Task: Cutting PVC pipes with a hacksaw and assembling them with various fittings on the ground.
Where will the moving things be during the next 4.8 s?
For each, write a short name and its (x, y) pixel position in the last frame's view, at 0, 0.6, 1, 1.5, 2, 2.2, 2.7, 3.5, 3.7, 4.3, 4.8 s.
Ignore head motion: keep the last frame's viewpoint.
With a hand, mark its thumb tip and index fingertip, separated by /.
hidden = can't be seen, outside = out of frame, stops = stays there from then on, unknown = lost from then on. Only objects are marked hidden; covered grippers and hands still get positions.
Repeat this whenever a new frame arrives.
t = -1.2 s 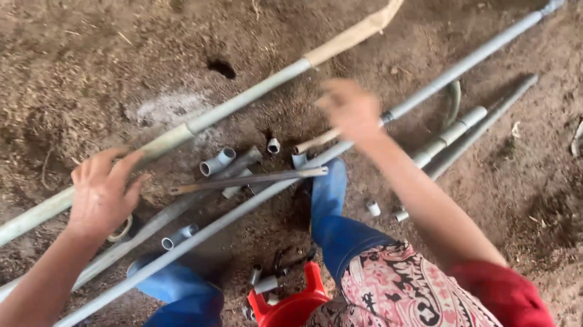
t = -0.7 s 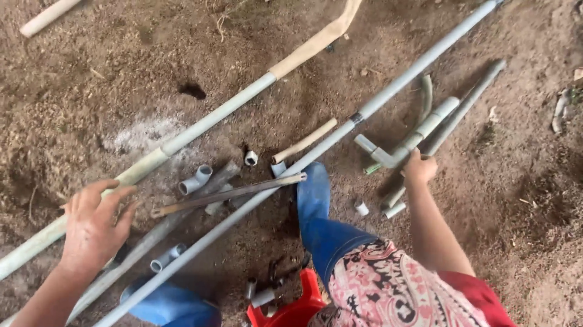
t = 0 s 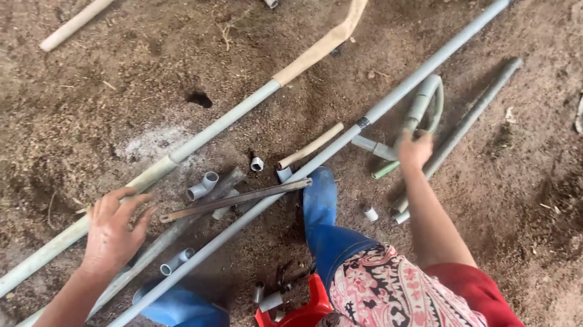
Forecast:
hacksaw blade: (237, 200) (237, 200) (237, 200) (237, 200) (238, 199) (235, 199) (231, 203) (246, 189) (260, 178) (260, 263) (285, 195)
grey PVC pipe assembly with elbow: (412, 123) (403, 130) stops
dirty dark grey straight pipe: (462, 130) (459, 132) (455, 104) (437, 119) (399, 150) stops
left hand: (153, 215)/(149, 196) (146, 216)/(142, 198) (150, 215)/(144, 199) (149, 212)/(143, 198) (171, 215)/(168, 205) (169, 215)/(168, 207) (161, 216)/(158, 206) (147, 320)/(143, 319) (170, 291)/(163, 294) (266, 316)/(253, 285) outside/(252, 297)
right hand: (407, 130)/(416, 133) (413, 179)/(420, 182) (410, 159)/(416, 151) (410, 145)/(418, 141) (320, 130)/(313, 118) (259, 201)/(253, 182) (263, 211)/(257, 190) (277, 191)/(267, 182) (286, 186)/(273, 178) (327, 312)/(307, 312) (350, 241)/(334, 216)

